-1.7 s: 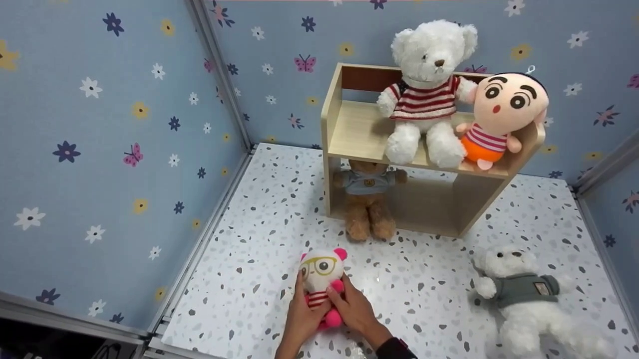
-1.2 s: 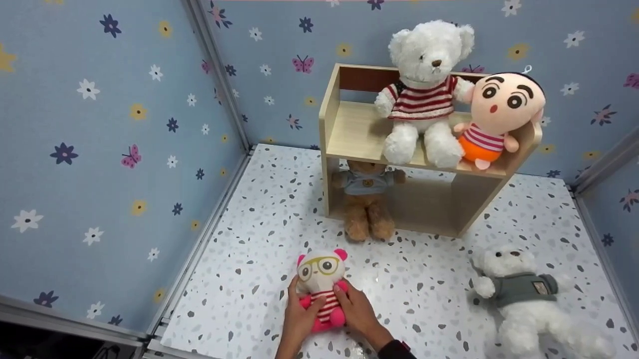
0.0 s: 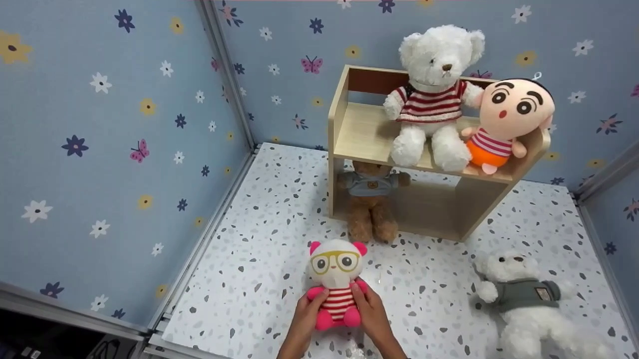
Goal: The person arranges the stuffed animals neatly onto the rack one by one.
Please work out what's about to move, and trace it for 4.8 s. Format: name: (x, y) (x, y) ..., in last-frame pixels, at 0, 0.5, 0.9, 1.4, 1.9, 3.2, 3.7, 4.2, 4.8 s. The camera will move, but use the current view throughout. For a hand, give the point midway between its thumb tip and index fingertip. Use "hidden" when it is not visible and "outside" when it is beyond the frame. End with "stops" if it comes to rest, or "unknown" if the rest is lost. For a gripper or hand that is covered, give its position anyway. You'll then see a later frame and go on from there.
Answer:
pink and white panda plush with yellow glasses: (336, 282) (341, 280) (346, 276) (349, 275) (350, 274) stops
left hand: (320, 281) (326, 281) (330, 281) (334, 283) (335, 285) (339, 285) (334, 277) (336, 278) (337, 281)
right hand: (346, 271) (351, 269) (355, 267) (360, 265) (362, 264) (366, 266) stops

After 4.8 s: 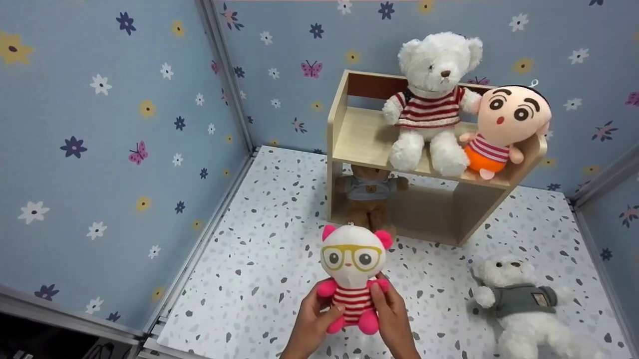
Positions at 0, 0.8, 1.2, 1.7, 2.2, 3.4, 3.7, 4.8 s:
pink and white panda plush with yellow glasses: (352, 278) (352, 278) (353, 276) (352, 268) (349, 255) (331, 224) (332, 222) (334, 189)
left hand: (335, 285) (336, 285) (337, 283) (336, 273) (333, 262) (317, 235) (318, 232) (321, 200)
right hand: (366, 268) (368, 267) (372, 267) (379, 263) (393, 265) (512, 188) (520, 163) (513, 142)

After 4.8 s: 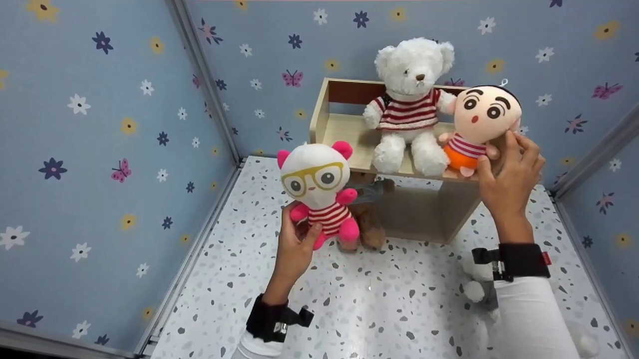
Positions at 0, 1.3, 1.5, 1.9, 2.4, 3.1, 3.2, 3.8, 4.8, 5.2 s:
pink and white panda plush with yellow glasses: (319, 195) (339, 138) (345, 134) (348, 126) (350, 119) stops
left hand: (307, 207) (322, 150) (326, 144) (329, 135) (330, 130) (334, 146) (335, 147) (334, 154) (327, 170) (327, 173)
right hand: (489, 139) (485, 141) (486, 141) (485, 143) (484, 144) (483, 144) (483, 145) (485, 145) (483, 145) (481, 150)

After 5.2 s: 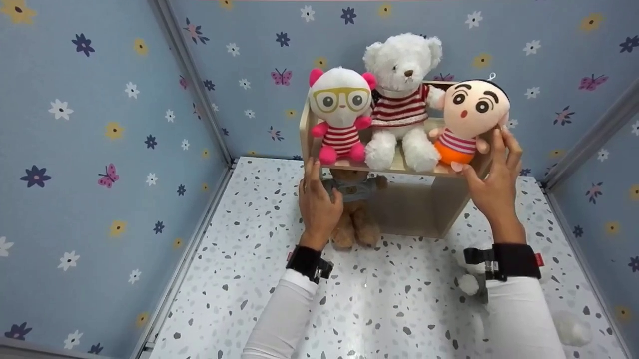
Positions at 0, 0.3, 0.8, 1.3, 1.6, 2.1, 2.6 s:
left hand: (319, 172) (320, 187) (324, 234) (362, 282) (387, 307) (397, 312) (398, 317)
right hand: (471, 144) (452, 189) (408, 257) (399, 291) (400, 308) (415, 316) (446, 301)

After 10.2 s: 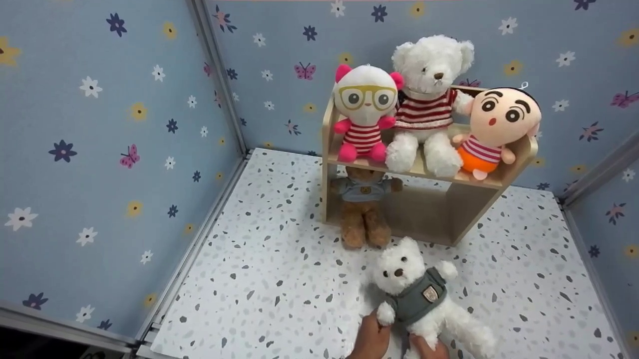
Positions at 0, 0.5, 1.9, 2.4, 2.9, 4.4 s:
white teddy bear in gray-green shirt: (419, 298) (413, 298) (395, 290) (401, 295) (407, 300) (406, 313)
left hand: (385, 312) (377, 304) (361, 302) unknown

